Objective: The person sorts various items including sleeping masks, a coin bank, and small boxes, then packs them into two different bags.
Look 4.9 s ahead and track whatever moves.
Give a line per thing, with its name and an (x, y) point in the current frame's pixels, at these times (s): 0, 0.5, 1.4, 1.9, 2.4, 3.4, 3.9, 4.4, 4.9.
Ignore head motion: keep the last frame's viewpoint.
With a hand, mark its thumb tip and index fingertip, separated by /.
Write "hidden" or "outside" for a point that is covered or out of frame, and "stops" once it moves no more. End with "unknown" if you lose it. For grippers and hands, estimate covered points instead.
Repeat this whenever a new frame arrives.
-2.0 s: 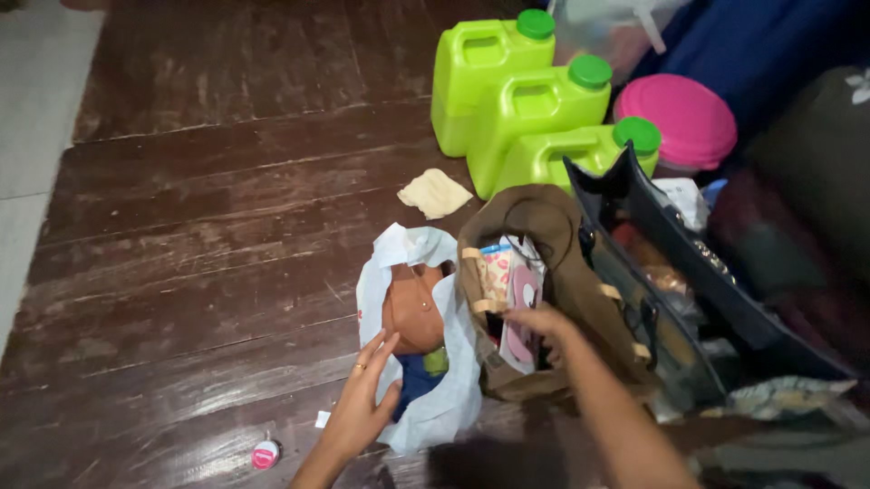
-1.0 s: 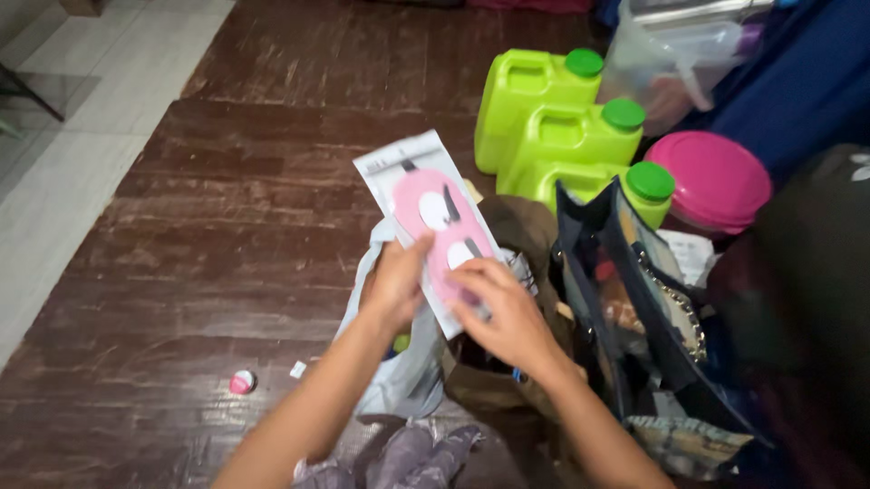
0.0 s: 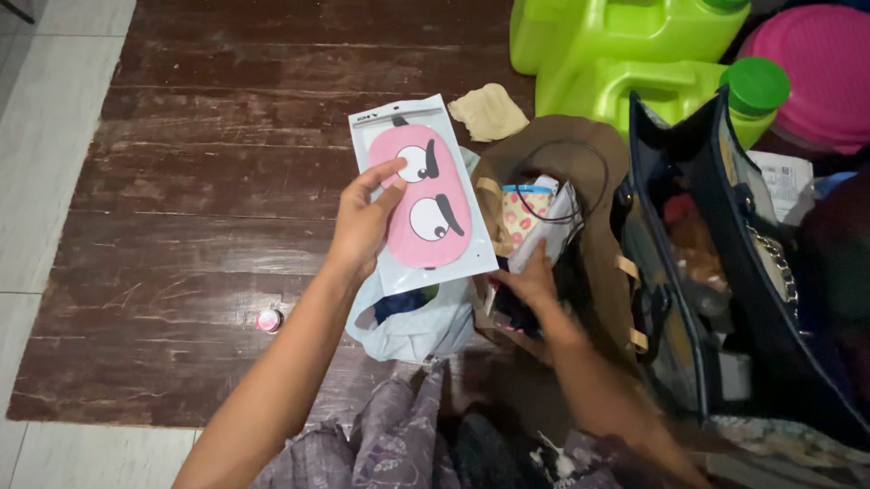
packaged pink bear sleep mask: (538, 234) (565, 246) (364, 211) (363, 216) (372, 215) (430, 217) (224, 196) (250, 244) (253, 235)
patterned coin bank with blue lid: (521, 215) (518, 214) (513, 212) (529, 209) (542, 212) (485, 301) (284, 251) (287, 267) (291, 251)
left hand: (402, 186)/(406, 166) (394, 200)/(402, 181) (356, 228)/(324, 195) (356, 235)/(348, 200) (361, 234)/(355, 198) (457, 359)/(419, 239) (320, 278)/(238, 229) (313, 281)/(261, 261) (322, 263)/(269, 246)
right hand: (496, 270)/(549, 241) (630, 270)/(628, 254) (530, 219)/(527, 212) (524, 223)/(537, 214) (540, 224)/(579, 211) (548, 263)/(488, 241) (442, 258)/(421, 252) (435, 305)/(422, 305) (439, 310)/(427, 309)

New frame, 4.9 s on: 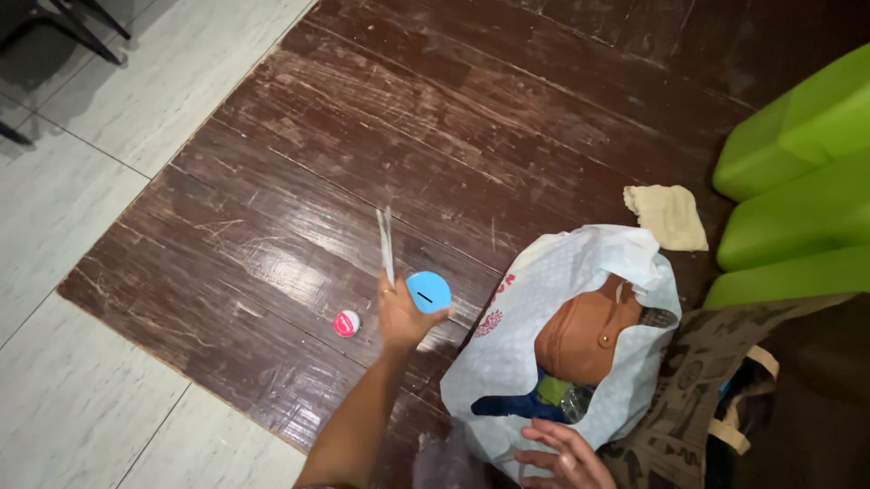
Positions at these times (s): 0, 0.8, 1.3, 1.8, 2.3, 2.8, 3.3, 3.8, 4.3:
packaged pink bear sleep mask: (386, 250) (409, 284) (415, 288) (411, 276) stops
patterned coin bank with blue lid: (427, 295) hidden hidden (401, 322) stops
small round white container: hidden (692, 341) (691, 327) (818, 447) outside (569, 387) (564, 338) (556, 361) (636, 475)
white printed pouch with red zipper: hidden hidden hidden hidden hidden hidden (607, 418) (677, 461) outside
left hand: (450, 319)/(403, 275) (406, 307)/(394, 268) (419, 323)/(411, 280) (571, 365)/(562, 322) outside/(732, 482) (604, 381)/(596, 357) (586, 310)/(588, 316) (572, 335)/(578, 337) (674, 488)/(650, 424)
right hand: (567, 448)/(541, 425) (742, 465)/(697, 438) (672, 367)/(673, 329) (811, 473)/(837, 460) outside (766, 435)/(754, 420) (601, 441)/(611, 429) (728, 473)/(703, 454) outside

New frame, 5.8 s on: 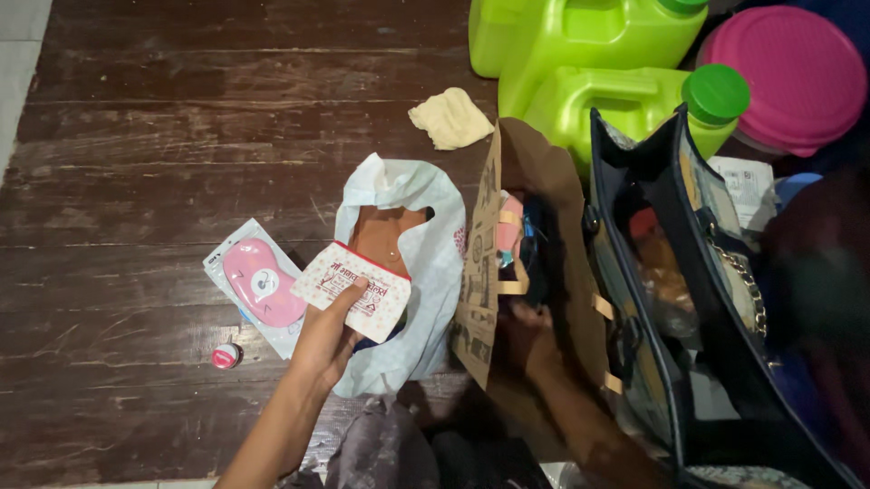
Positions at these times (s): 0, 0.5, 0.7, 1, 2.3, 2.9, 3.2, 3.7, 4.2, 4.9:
white printed pouch with red zipper: (352, 291) (348, 292) (342, 296) (342, 298) (355, 315) (370, 321) (417, 336) (516, 335) (502, 317) (513, 299)
black cloth item: (534, 272) (553, 239) (552, 232) (553, 225) hidden hidden hidden hidden hidden hidden
left hand: (362, 285)/(359, 268) (357, 285)/(356, 271) (352, 287)/(351, 274) (352, 291)/(352, 281) (367, 308)/(365, 291) (382, 314)/(383, 296) (426, 337)/(419, 303) (459, 329)/(469, 296) (355, 347)/(365, 325) (327, 338)/(336, 327)
right hand: (494, 322)/(522, 298) (560, 248)/(590, 238) (553, 255)/(584, 236) (561, 239)/(573, 226) (531, 302)/(560, 297) (531, 307)/(544, 301) (502, 316)/(481, 310) (517, 335)/(509, 305) (499, 309)/(499, 298) (516, 297)/(513, 291)

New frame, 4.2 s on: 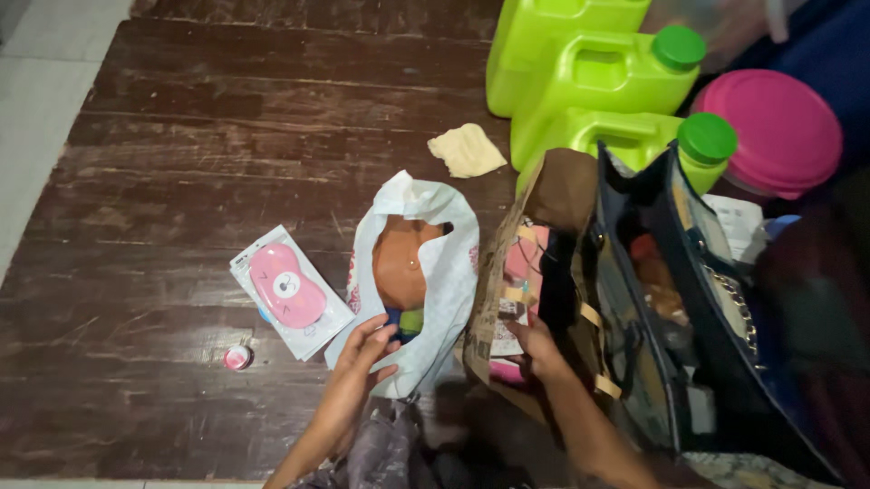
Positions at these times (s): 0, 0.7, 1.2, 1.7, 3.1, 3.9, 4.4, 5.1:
packaged pink bear sleep mask: (288, 289) (288, 289) (313, 295) (304, 288) (578, 212) (404, 217) (574, 239) (584, 236)
patterned coin bank with blue lid: (264, 314) (264, 314) (264, 314) (264, 314) (264, 314) (274, 297) (294, 287) (294, 287)
white printed pouch with red zipper: (510, 330) (521, 315) hidden hidden hidden hidden hidden (507, 281)
left hand: (380, 334)/(387, 319) (350, 332)/(357, 324) (320, 330)/(289, 331) (309, 314)/(308, 318) (391, 295)/(309, 232) (326, 298)/(278, 276) (334, 283)/(292, 258) (446, 292)/(452, 274)
right hand: (507, 322)/(507, 313) (523, 313)/(521, 307) (545, 309)/(548, 301) (540, 297)/(561, 268) (579, 276)/(579, 240) (408, 255)/(434, 190) (590, 267)/(626, 242) (591, 288)/(608, 245)

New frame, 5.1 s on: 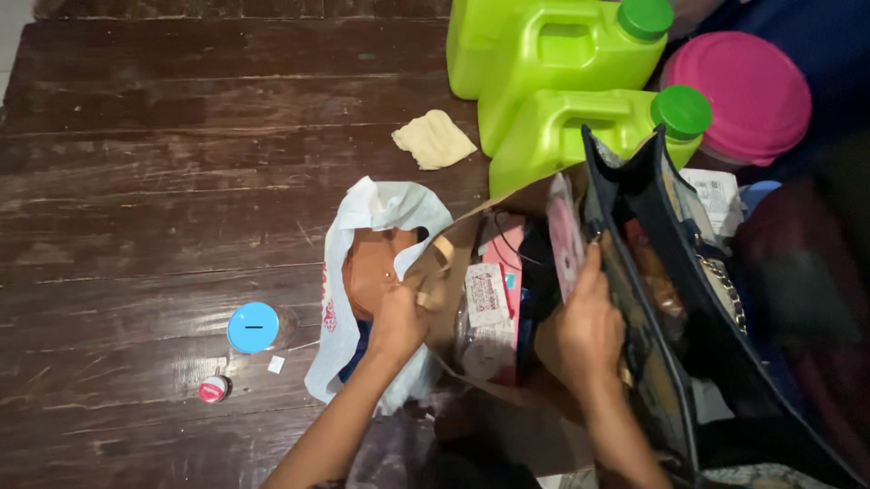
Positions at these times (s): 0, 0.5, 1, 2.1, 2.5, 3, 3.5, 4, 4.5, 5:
packaged pink bear sleep mask: (565, 242) (509, 280) (509, 266) (491, 286) (494, 321) stops
patterned coin bank with blue lid: (256, 329) (256, 329) (256, 329) (256, 329) (256, 329) (270, 304) (321, 299) (568, 355) (503, 258) (476, 232)
brown paper bag: (503, 292) (512, 278) (510, 254) (523, 257) (533, 280) (533, 280) (533, 280) (521, 261) (508, 289) (499, 286)
left hand: (422, 310)/(428, 289) (445, 332)/(460, 303) (444, 313)/(457, 278) (464, 299)/(465, 254) (329, 327)/(291, 299) (301, 333)/(260, 288) (354, 338)/(298, 259) (500, 344)/(492, 304) (433, 293)/(429, 286) (447, 296)/(429, 278)
right hand: (575, 297)/(591, 250) (512, 293)/(520, 275) (516, 308)/(523, 294) (510, 351)/(524, 340) (530, 342)/(551, 364) (520, 365)/(534, 354) (449, 379)/(462, 306) (542, 368)/(614, 321) (477, 286)/(518, 247) (468, 282)/(464, 266)

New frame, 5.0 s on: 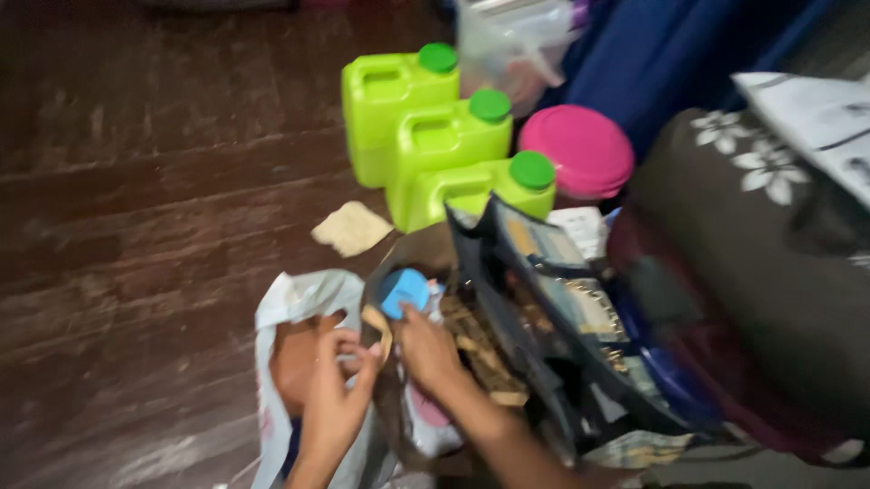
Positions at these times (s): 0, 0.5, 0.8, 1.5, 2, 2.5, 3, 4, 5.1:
white bag with black lettering: (816, 129) (816, 129) outside (664, 171) (302, 379) (291, 417) (290, 434) (281, 450) (331, 348)
left hand: (376, 352)/(360, 340) (500, 350)/(488, 323) (515, 363)/(505, 339) outside/(599, 384) (275, 420)/(271, 401) (322, 395)/(328, 412) (202, 429)/(219, 423) (266, 407)/(277, 412) (254, 384)/(257, 351)
right hand: (405, 341)/(400, 328) (782, 279)/(810, 260) outside (725, 177)/(689, 163) (338, 333)/(326, 333) (328, 386)/(323, 389) (374, 376)/(372, 385) (307, 392)/(305, 405) (400, 225)/(350, 215)

